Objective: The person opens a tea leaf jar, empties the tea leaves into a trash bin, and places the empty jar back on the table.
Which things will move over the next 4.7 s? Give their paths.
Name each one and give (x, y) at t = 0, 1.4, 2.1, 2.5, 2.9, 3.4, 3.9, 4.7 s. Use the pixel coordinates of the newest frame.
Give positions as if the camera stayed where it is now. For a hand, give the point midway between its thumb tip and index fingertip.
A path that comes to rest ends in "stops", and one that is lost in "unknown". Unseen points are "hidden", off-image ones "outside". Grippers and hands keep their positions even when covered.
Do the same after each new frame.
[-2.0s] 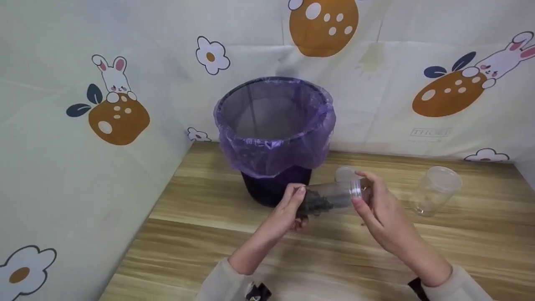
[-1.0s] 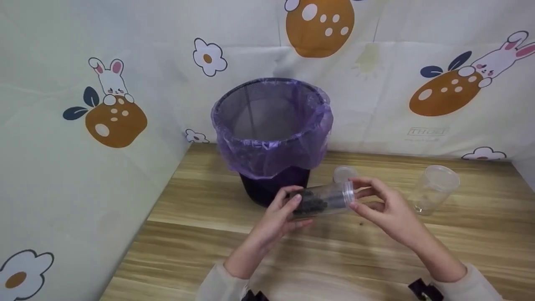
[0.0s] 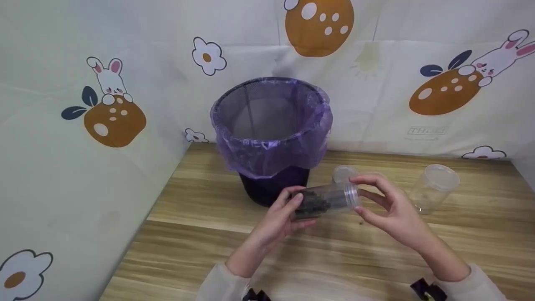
small clear screw lid: (352, 196) (354, 195) (355, 194) (361, 190) (372, 183) (378, 179) (376, 185) (374, 200)
right hand: (349, 197) (350, 197) (351, 195) (358, 192) (367, 184) (371, 180) (367, 185) (366, 200)

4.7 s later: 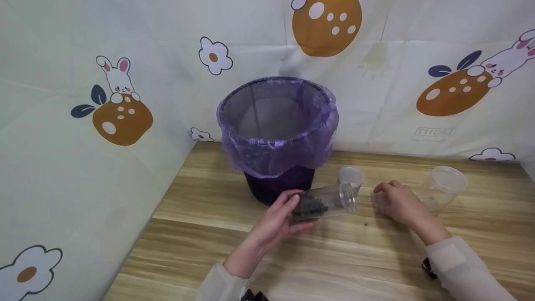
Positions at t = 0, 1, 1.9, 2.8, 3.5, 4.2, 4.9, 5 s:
tall clear plastic tea jar: (321, 202) (318, 203) (313, 204) (305, 203) (279, 188) (240, 147) (226, 129) (226, 129)
dark dried tea leaves: (309, 207) (306, 208) (301, 209) (291, 208) (266, 195) (227, 156) (213, 136) (214, 135)
left hand: (298, 198) (295, 198) (290, 199) (280, 197) (250, 185) (210, 148) (199, 130) (200, 130)
right hand: (372, 202) (376, 160) (326, 114) (313, 125) stops

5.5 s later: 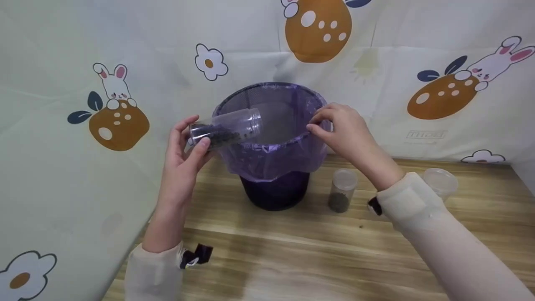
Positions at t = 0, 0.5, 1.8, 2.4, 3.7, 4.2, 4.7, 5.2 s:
tall clear plastic tea jar: (225, 130) (228, 127) (232, 126) (234, 126) (234, 119) stops
dark dried tea leaves: (216, 135) (220, 132) (229, 131) (230, 131) (231, 124) (235, 122) (240, 124) (241, 125)
left hand: (200, 130) (202, 126) (211, 122) (213, 121) (216, 115) (218, 111) stops

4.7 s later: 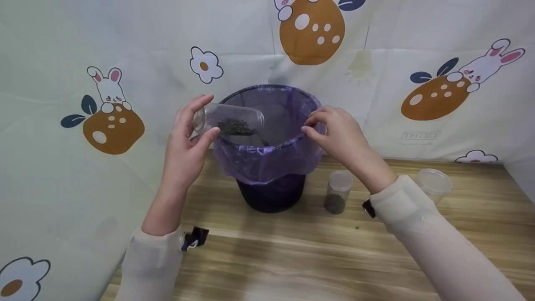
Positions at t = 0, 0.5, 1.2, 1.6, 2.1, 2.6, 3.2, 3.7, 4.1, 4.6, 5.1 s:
dark dried tea leaves: (234, 128) (234, 128) (239, 132) (238, 134) (243, 132) (246, 134) hidden hidden hidden hidden hidden
left hand: (212, 115) (214, 114) (214, 115) (216, 114) (217, 109) (219, 108) (220, 105) (213, 102) (210, 102) (207, 107) (213, 111)
right hand: (302, 131) (301, 132) (302, 132) (301, 132) (301, 132) (301, 131) (301, 132) (302, 131) (301, 131) (302, 125) (321, 122)

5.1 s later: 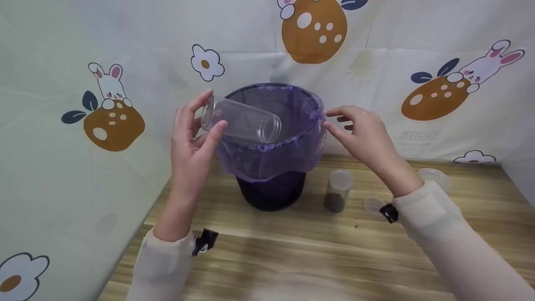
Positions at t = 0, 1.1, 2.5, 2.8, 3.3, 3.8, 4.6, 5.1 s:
tall clear plastic tea jar: (241, 120) (271, 134) (305, 169) (308, 176) (311, 185) (316, 196) (324, 200) (324, 202)
small clear screw lid: (374, 205) (374, 205) (372, 207) (372, 207) (370, 206) (366, 200) (357, 197) (356, 200)
left hand: (215, 108) (241, 126) (276, 175) (279, 181) (284, 188) (293, 197) (300, 201) (298, 205)
right hand: (322, 121) (361, 163) (364, 208) (364, 208) (363, 206) (363, 201) (356, 196) (354, 201)

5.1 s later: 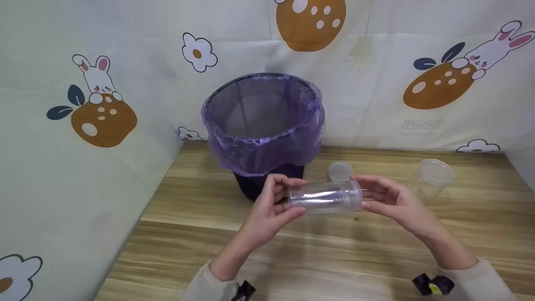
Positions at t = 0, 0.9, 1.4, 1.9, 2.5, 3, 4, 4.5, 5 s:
tall clear plastic tea jar: (323, 196) (325, 203) (324, 208) (324, 209) (324, 210) (325, 214) (324, 215) (341, 198) (373, 157)
small clear screw lid: (355, 195) (357, 201) (357, 207) (357, 209) (357, 210) (359, 213) (356, 213) (374, 197) (404, 160)
left hand: (296, 200) (306, 200) (307, 209) (306, 212) (306, 215) (308, 216) (306, 220) (301, 217) (304, 221)
right hand: (353, 195) (353, 200) (352, 208) (352, 209) (350, 209) (349, 212) (348, 213) (367, 199) (398, 162)

